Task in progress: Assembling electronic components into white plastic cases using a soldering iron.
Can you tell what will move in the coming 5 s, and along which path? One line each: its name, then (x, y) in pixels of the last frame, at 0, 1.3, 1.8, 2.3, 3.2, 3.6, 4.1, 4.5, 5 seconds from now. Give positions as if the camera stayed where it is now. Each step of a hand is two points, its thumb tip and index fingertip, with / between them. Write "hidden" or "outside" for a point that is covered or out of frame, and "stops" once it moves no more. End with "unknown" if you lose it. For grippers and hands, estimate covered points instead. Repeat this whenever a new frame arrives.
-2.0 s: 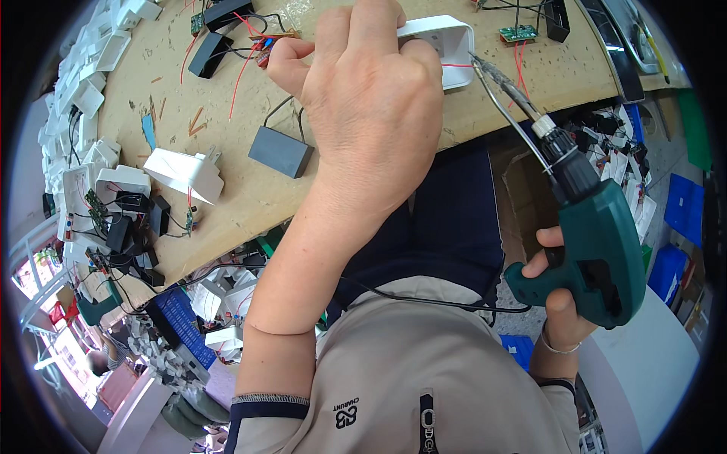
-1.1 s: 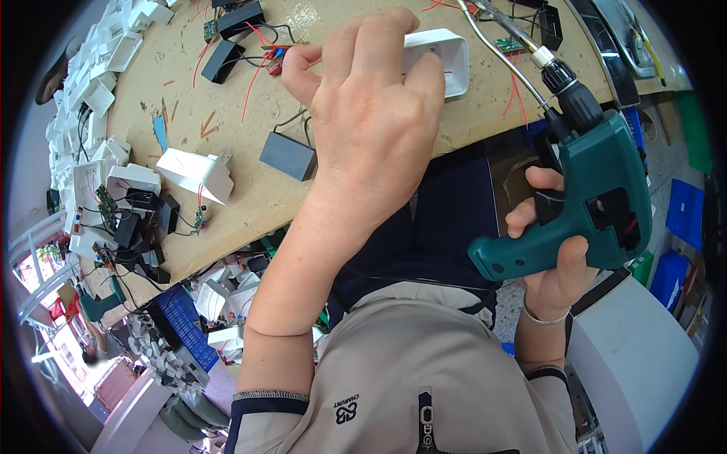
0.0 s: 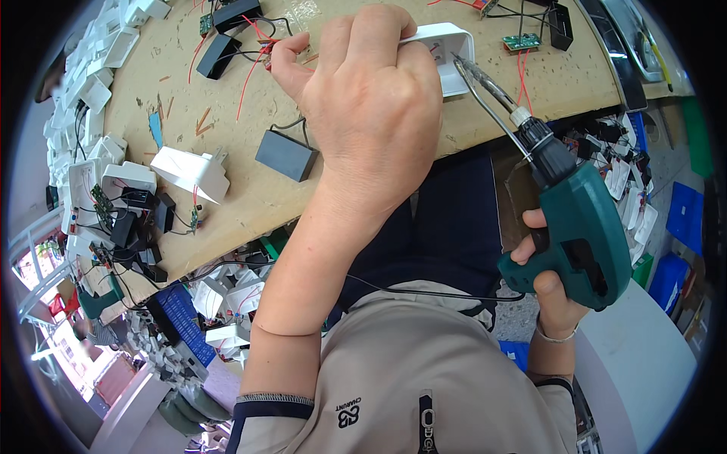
green soldering gun: (577, 225) (573, 205) (573, 206) (573, 208) (574, 215) (569, 205) (570, 204) (576, 220) (578, 117)
right hand: (545, 282)/(549, 204) (527, 256)/(545, 198) (529, 260)/(552, 190) (530, 264)/(554, 188) (536, 269)/(552, 193) (528, 257)/(547, 186) (528, 257)/(547, 187) (541, 277)/(554, 196) (617, 166)/(544, 66)

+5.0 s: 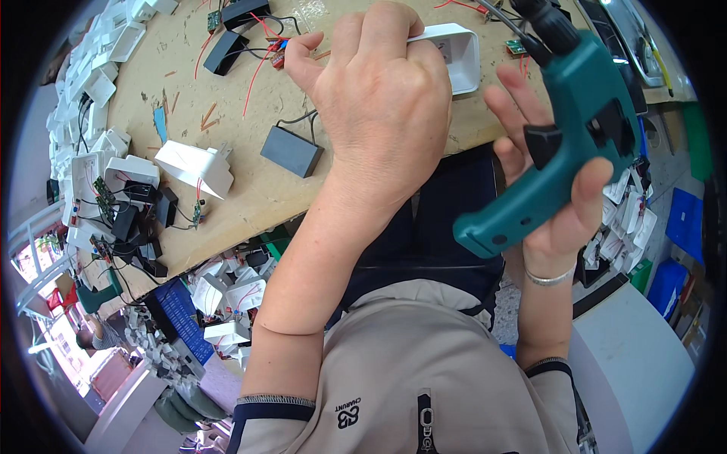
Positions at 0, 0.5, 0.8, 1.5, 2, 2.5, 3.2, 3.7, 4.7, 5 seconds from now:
green soldering gun: (577, 119) (550, 98) (552, 95) (557, 89) (639, 168) (617, 138) (617, 150) (603, 158) (382, 82) (377, 77)
white plastic case: (452, 56) (446, 55) (445, 56) (433, 55) (116, 77) (69, 174) (52, 224) hidden hidden hidden
white plastic case: (194, 168) (194, 168) (194, 168) (194, 168) (194, 168) (194, 168) (194, 168) (179, 177) (267, 128) (260, 132)
left hand: (450, 33)/(440, 41) (442, 33)/(441, 36) (446, 37)/(440, 37) (419, 66)/(408, 23) (197, 139)/(106, 88) (81, 181)/(64, 195) (146, 186)/(126, 166) (201, 148)/(193, 127) (286, 139)/(279, 131) (274, 143)/(263, 138)
right hand: (614, 166)/(544, 69) (601, 124)/(515, 52) unknown

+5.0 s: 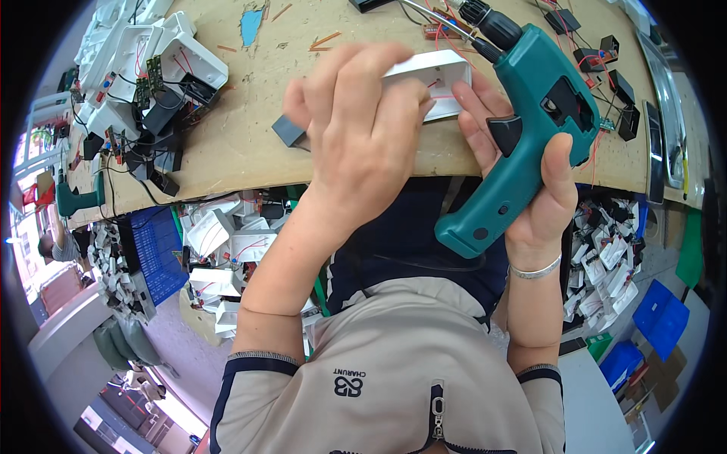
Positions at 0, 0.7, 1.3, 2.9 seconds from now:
green soldering gun: (540, 102) (538, 107) (599, 248) (561, 217)
left hand: (416, 99)/(417, 89) (413, 96)/(413, 100) (415, 81)/(412, 77) (427, 82)/(424, 79)
right hand: (574, 129)/(505, 72) (569, 130)/(507, 73) (583, 304)/(578, 214) (525, 259)/(536, 204)

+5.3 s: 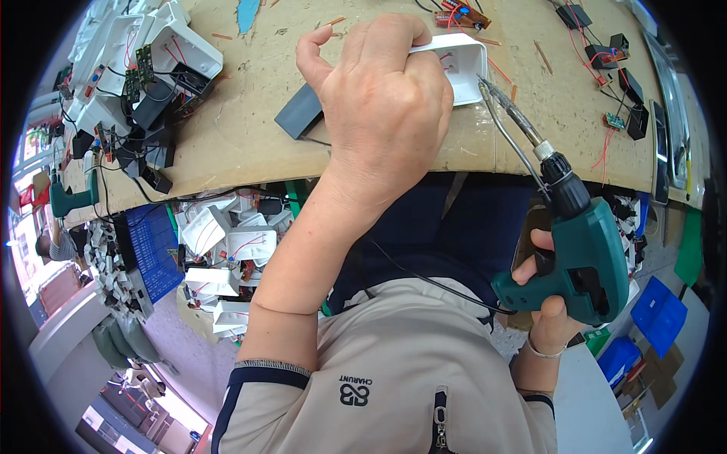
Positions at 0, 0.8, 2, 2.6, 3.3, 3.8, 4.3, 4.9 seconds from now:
green soldering gun: (584, 259) (599, 252) (625, 223) (627, 216) (635, 210) (635, 190) (633, 185) (634, 182)
white plastic case: (454, 68) (123, 38) hidden hidden hidden hidden hidden hidden
white plastic case: hidden hidden hidden outside (556, 121) (550, 124) stops
left hand: (427, 66)/(420, 79) (145, 68)/(104, 57) unknown
right hand: (554, 314)/(553, 227) (574, 293)/(583, 221) (621, 265)/(605, 192) (625, 255)/(606, 187) (636, 255)/(620, 173) (638, 233)/(618, 150) (639, 227)/(617, 146) (641, 225)/(617, 143)

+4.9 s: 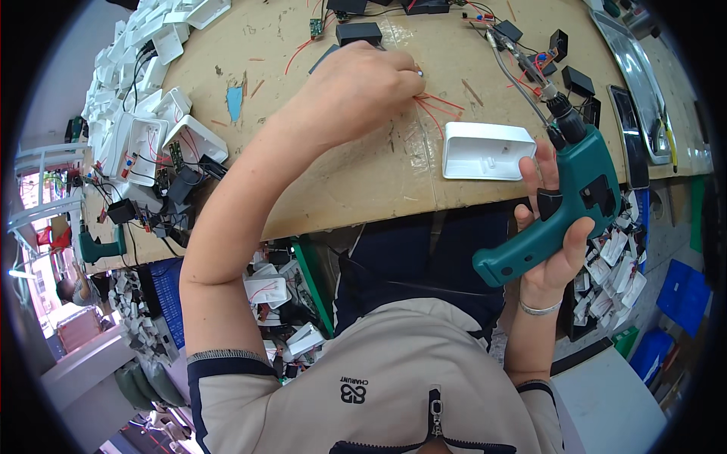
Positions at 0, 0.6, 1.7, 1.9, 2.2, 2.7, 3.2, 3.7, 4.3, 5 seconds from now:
green soldering gun: (583, 182) (553, 176) (551, 169) (551, 167) (584, 214) (563, 305) (552, 280) (552, 268) stops
white plastic case: (488, 152) (467, 143) (464, 130) (464, 131) (474, 136) (479, 138) (479, 137) (478, 137) (487, 135) (485, 139)
circuit board with wired black capacitor: (359, 34) (201, 104) (369, 131) (369, 131) (360, 141) (371, 136) (370, 135) (368, 135) (368, 129) (374, 133)
left hand: (393, 94)/(404, 87) (300, 75)/(302, 59) (456, 174)/(464, 165) (452, 172)/(463, 162) (466, 155)/(468, 147) (483, 137)/(479, 134) (481, 136)/(475, 135) (479, 131)/(474, 135) (465, 126)/(460, 127) (472, 131)/(470, 131)
right hand: (591, 222)/(565, 148) (566, 207)/(540, 141) (567, 208)/(534, 139) (567, 206)/(534, 137) (584, 258)/(561, 176) (532, 343)/(546, 274) (524, 316)/(538, 261) (518, 303)/(539, 253) (512, 302)/(536, 261) (517, 304)/(542, 257)

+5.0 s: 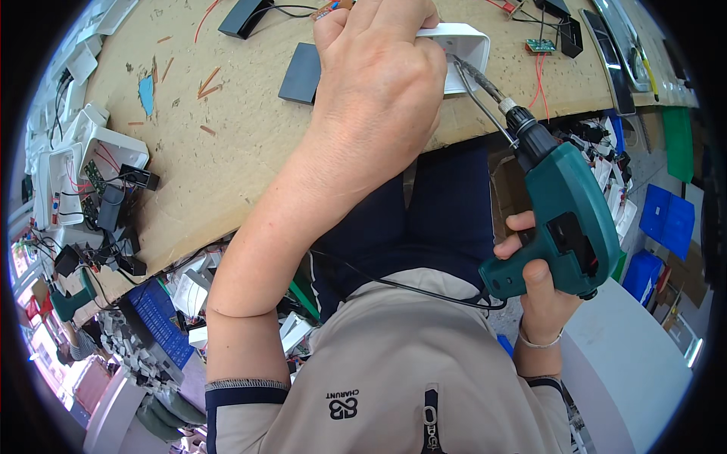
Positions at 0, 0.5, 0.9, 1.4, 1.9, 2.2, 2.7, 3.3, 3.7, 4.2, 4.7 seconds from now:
green soldering gun: (567, 211) (566, 211) (569, 224) (595, 247) (617, 199) (605, 158) (582, 110) (581, 113) (615, 243) (576, 229) (576, 204)
white plastic case: (456, 57) (452, 56) (450, 56) (446, 56) (424, 53) (424, 54) (424, 54) (424, 54) (445, 56) (448, 52) (456, 51)
circuit board with wired black capacitor: (300, 74) (295, 75) (292, 77) (288, 80) (299, 75) (302, 75) (296, 73) (292, 76) (283, 85) (288, 78) (299, 75)
right hand: (534, 263)/(546, 196) (533, 264)/(546, 195) (539, 282)/(549, 203) (568, 307)/(578, 207) (579, 264)/(593, 155) (524, 186)/(578, 110) (498, 143)/(546, 74) (503, 137)/(523, 110) (557, 262)/(592, 190) (540, 260)/(549, 200) (546, 239)/(548, 182)

